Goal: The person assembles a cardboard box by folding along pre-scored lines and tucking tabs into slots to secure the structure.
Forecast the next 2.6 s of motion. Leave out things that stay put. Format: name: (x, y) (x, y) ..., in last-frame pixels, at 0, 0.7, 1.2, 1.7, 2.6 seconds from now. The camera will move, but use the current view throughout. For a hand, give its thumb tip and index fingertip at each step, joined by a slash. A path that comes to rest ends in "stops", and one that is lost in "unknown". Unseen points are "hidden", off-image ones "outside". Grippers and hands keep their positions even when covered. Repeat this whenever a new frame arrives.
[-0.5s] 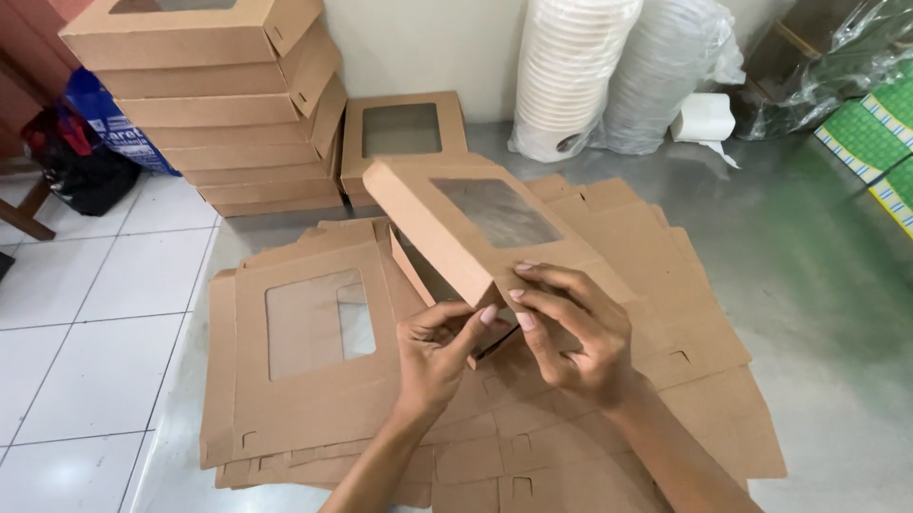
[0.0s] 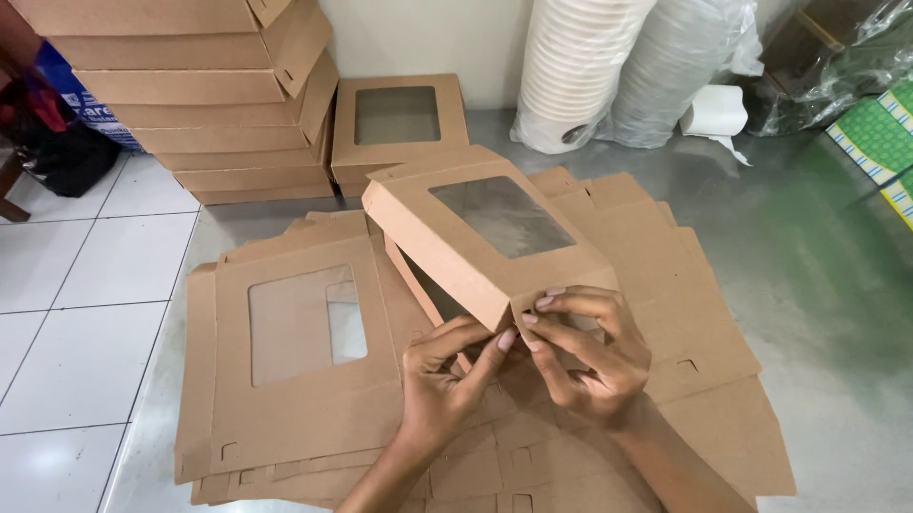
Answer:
right hand: (531, 333)/(530, 321) (531, 335)/(530, 318) (528, 333)/(525, 312) (534, 323)/(529, 303) (516, 323)/(512, 319)

